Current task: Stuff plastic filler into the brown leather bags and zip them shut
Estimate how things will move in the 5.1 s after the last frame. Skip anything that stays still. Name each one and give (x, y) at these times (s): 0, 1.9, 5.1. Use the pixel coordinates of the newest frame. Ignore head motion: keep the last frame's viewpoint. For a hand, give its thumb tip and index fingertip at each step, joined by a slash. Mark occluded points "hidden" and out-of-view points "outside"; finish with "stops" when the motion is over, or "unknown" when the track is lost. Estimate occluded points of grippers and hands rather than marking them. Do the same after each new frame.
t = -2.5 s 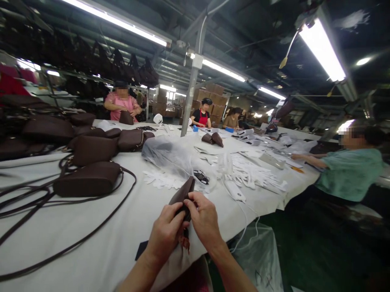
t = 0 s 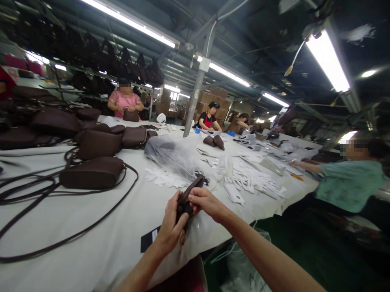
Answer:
brown leather bag: (186, 204) (234, 145) (234, 145)
brown leather bag with long strap: (91, 173) (92, 192) (79, 169)
left hand: (185, 211)/(180, 191) (100, 217)/(107, 199) unknown
right hand: (186, 197)/(191, 201) (159, 195)/(156, 193) (202, 179)/(200, 180)

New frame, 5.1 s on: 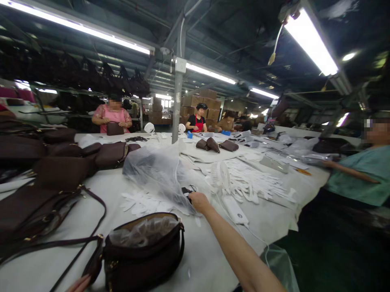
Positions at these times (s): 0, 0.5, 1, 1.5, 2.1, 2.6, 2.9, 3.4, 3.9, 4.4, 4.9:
open brown leather bag with plastic filler: hidden hidden (142, 259) (142, 259) (142, 259) (140, 266) (139, 269) (140, 268) (137, 269) (126, 283) (125, 281)
black hang tag with string: (188, 194) (186, 195) (209, 192) (179, 281) outside outside outside (142, 256) (138, 260) outside (111, 287)
right hand: (190, 201)/(189, 201) (189, 197)/(188, 199) (209, 199)/(205, 198) (184, 290)/(179, 282) outside (85, 265)/(95, 274) (97, 247)/(108, 245) (100, 243)/(108, 242) (97, 244)/(104, 243) (87, 258)/(83, 260) (82, 260)/(86, 263)

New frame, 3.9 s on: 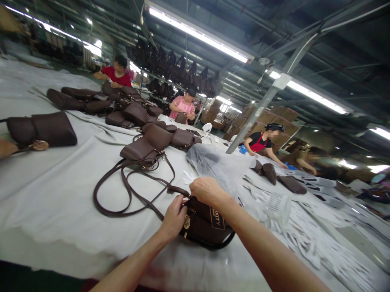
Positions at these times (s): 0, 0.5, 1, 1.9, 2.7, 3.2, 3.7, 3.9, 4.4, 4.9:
black hang tag with string: (218, 217) (195, 219) (202, 220) (189, 214) (182, 188) (178, 187) (179, 185) (178, 188) (179, 189) (187, 191)
left hand: (185, 207)/(190, 198) (178, 199)/(180, 205) (183, 195)/(182, 198) (188, 193)/(183, 195) (174, 192)/(174, 187) (169, 189)/(172, 185) (169, 189)/(172, 183) (171, 189)/(171, 186) (173, 186)/(174, 192) (179, 190)/(179, 187)
right hand: (195, 191)/(194, 193) (190, 194)/(185, 194) (186, 194)/(185, 197) (202, 219)/(192, 218) (187, 192)/(187, 196) (186, 189)/(183, 193) (180, 189)/(181, 189) (177, 193)/(180, 189) (181, 190)/(180, 190) (186, 191)/(185, 189)

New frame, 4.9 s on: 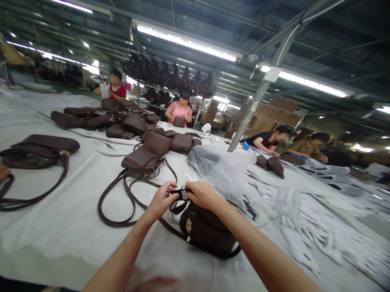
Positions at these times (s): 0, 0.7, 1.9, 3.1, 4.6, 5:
black hang tag with string: (181, 194) (213, 267) stops
left hand: (179, 194)/(179, 191) (178, 221)/(178, 227) (143, 160)/(142, 161) (175, 160)/(173, 157) (179, 249)/(183, 248) (204, 285)/(216, 282)
right hand: (187, 195)/(186, 192) (202, 215)/(197, 191) (224, 222)/(215, 200) (220, 168)/(218, 171) (200, 268)/(194, 267) (213, 275)/(207, 277)

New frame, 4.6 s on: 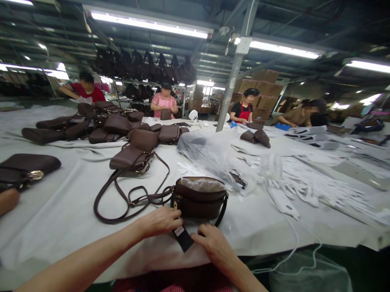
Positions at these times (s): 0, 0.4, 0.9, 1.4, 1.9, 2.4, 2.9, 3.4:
open brown leather bag with plastic filler: (199, 199) (200, 198) (198, 200) (195, 199) (196, 193) (195, 194) (195, 191) (193, 196)
left hand: (176, 228)/(180, 226) (196, 249)/(207, 244) (98, 149)/(95, 148) (223, 101)/(218, 105) (200, 150)/(190, 152) (192, 168)/(193, 161) (178, 125)/(189, 129) (157, 128)/(164, 134)
right hand: (198, 238)/(193, 239) (203, 240)/(199, 243) (258, 167)/(256, 176) (223, 138)/(238, 107) (266, 119)/(261, 115) (271, 142)/(273, 157) (231, 163)/(238, 170) (223, 162)/(225, 168)

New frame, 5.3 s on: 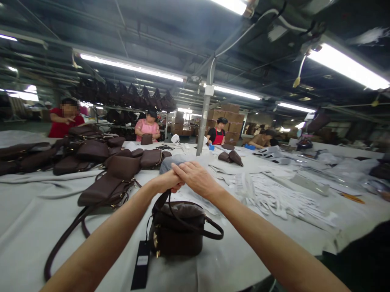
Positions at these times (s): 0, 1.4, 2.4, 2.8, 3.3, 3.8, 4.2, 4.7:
open brown leather bag with plastic filler: (178, 230) (186, 223) (189, 223) (186, 225) (177, 234) stops
white paper strip: hidden hidden (220, 238) (215, 231) (192, 227) (189, 217) (185, 208) (189, 195)
left hand: (189, 180)/(183, 177) (179, 193)/(169, 200) (178, 191)/(169, 199) (180, 186)/(172, 194) (183, 196)/(182, 197) (183, 189)/(179, 170) (180, 181)/(181, 190) (182, 185)/(184, 194)
right hand: (184, 177)/(175, 169) (232, 210)/(232, 214) (222, 243)/(219, 241) (220, 234)/(221, 246) (180, 198)/(180, 203) (185, 185)/(182, 196) (178, 192)/(179, 202) (187, 197)/(184, 193)

